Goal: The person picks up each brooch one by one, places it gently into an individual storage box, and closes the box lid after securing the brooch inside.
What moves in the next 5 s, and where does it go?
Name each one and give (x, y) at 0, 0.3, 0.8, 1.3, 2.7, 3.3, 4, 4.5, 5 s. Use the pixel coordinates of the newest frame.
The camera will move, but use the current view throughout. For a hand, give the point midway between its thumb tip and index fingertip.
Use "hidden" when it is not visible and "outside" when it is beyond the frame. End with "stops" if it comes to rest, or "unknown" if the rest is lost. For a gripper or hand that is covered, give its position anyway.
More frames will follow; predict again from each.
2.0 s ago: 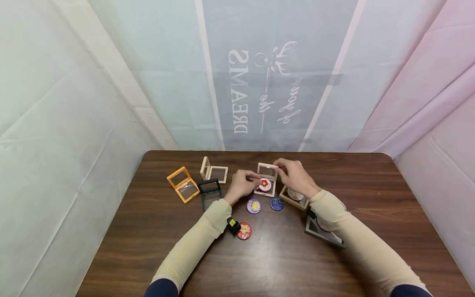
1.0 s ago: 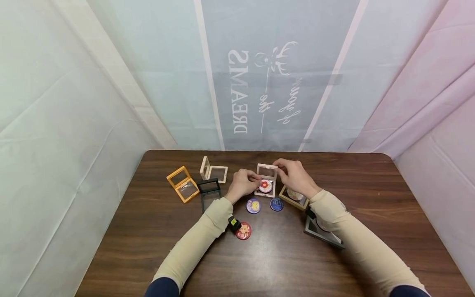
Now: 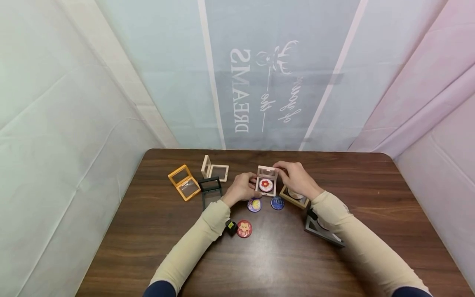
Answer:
left hand: (264, 187) (264, 187) (263, 187) (264, 187) (265, 185) (264, 185) (261, 183) (233, 174) (208, 178)
right hand: (278, 170) (277, 175) (277, 185) (277, 192) (277, 194) (276, 194) (276, 193) (275, 196) (280, 203)

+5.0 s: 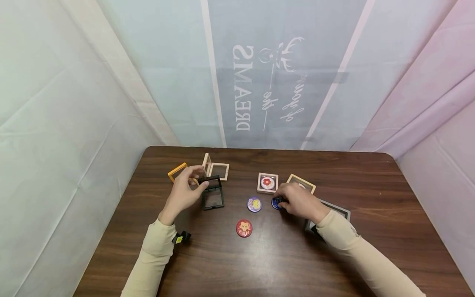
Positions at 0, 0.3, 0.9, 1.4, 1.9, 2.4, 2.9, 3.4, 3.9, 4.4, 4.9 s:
black storage box: (212, 194) (213, 194) (216, 196) (217, 198) (217, 198) (232, 203) (255, 213) (268, 220) (274, 221) stops
dark blue brooch: (278, 203) (278, 204) (278, 211) (279, 217) (280, 218) (282, 219) (287, 220) (287, 222) (278, 222) (271, 223) (273, 223)
left hand: (208, 177) (206, 184) (205, 190) (208, 198) (210, 197) (225, 199) (247, 207) (259, 213) (264, 213) stops
right hand: (281, 203) (283, 206) (279, 214) (280, 220) (283, 215) (286, 215) (292, 216) (293, 218) (287, 220) (280, 221) (284, 221)

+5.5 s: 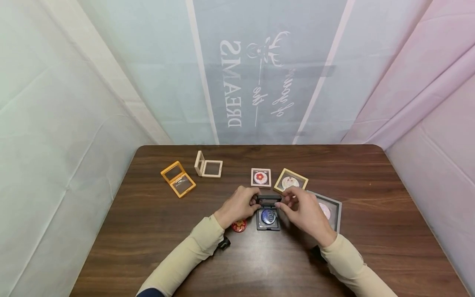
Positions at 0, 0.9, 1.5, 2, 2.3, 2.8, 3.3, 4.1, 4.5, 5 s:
black storage box: (269, 214) (269, 217) (272, 217) (273, 216) (274, 217) (274, 216) (276, 216) stops
dark blue brooch: (268, 216) (269, 217) (273, 217) (274, 215) (274, 215) (274, 216) (278, 215) stops
left hand: (264, 206) (267, 218) (270, 218) (270, 218) (270, 218) (271, 218) (274, 218) (230, 189) (192, 168) (163, 170)
right hand: (283, 204) (282, 203) (285, 214) (285, 226) (285, 229) (285, 230) (288, 231) (263, 226) (245, 224) (241, 226)

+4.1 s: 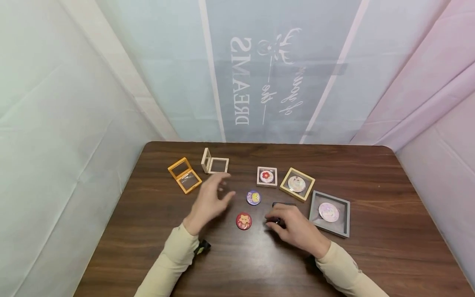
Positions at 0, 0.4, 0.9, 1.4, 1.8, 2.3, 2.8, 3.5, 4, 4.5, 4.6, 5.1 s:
orange storage box: (185, 176) (185, 176) (185, 176) (185, 176) (185, 176) (187, 181) (196, 188) (217, 201) (229, 207) (236, 211) (239, 213) (241, 214)
left hand: (236, 187) (199, 165) (170, 166) (179, 179) (178, 181) (181, 184) (190, 189) (211, 199) (222, 204) (228, 208) (231, 209) (234, 211)
right hand: (269, 225) (251, 222) (247, 224) (248, 226) (251, 222) (252, 217) stops

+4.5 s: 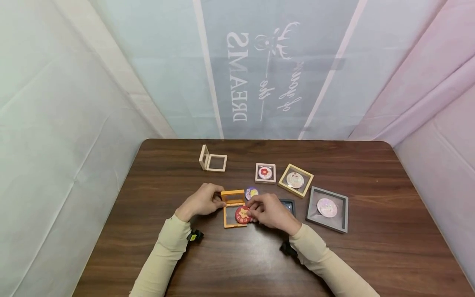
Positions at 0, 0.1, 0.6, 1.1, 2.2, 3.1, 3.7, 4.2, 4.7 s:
orange storage box: (235, 209) (237, 210) (240, 212) (240, 211) (241, 212) stops
left hand: (227, 206) (230, 207) (233, 208) (234, 207) (235, 198) (237, 217) (238, 226) (238, 230) (239, 232)
right hand: (250, 213) (249, 213) (248, 214) (252, 212) (252, 226) stops

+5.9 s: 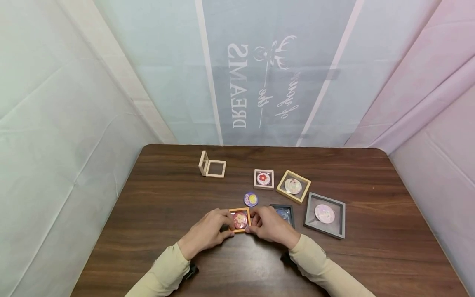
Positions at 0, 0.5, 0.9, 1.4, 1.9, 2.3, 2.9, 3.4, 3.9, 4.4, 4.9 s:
cream storage box: (212, 166) (212, 166) (212, 166) (212, 166) (212, 166) (211, 166) (212, 167) (218, 172) (225, 178) (227, 179) (229, 179)
purple and yellow brooch: (251, 200) (251, 200) (251, 200) (251, 199) (251, 199) (250, 199) (251, 199) (252, 199) (250, 195) (243, 191) (240, 188)
left hand: (237, 237) (237, 235) (228, 208) (210, 185) (206, 174) (208, 170) (207, 172) (214, 174) (220, 177) (223, 178) (226, 178)
right hand: (251, 228) (251, 225) (255, 210) (256, 204) (254, 203) (254, 202) (257, 200) (259, 196) (255, 190) (250, 187) (246, 184)

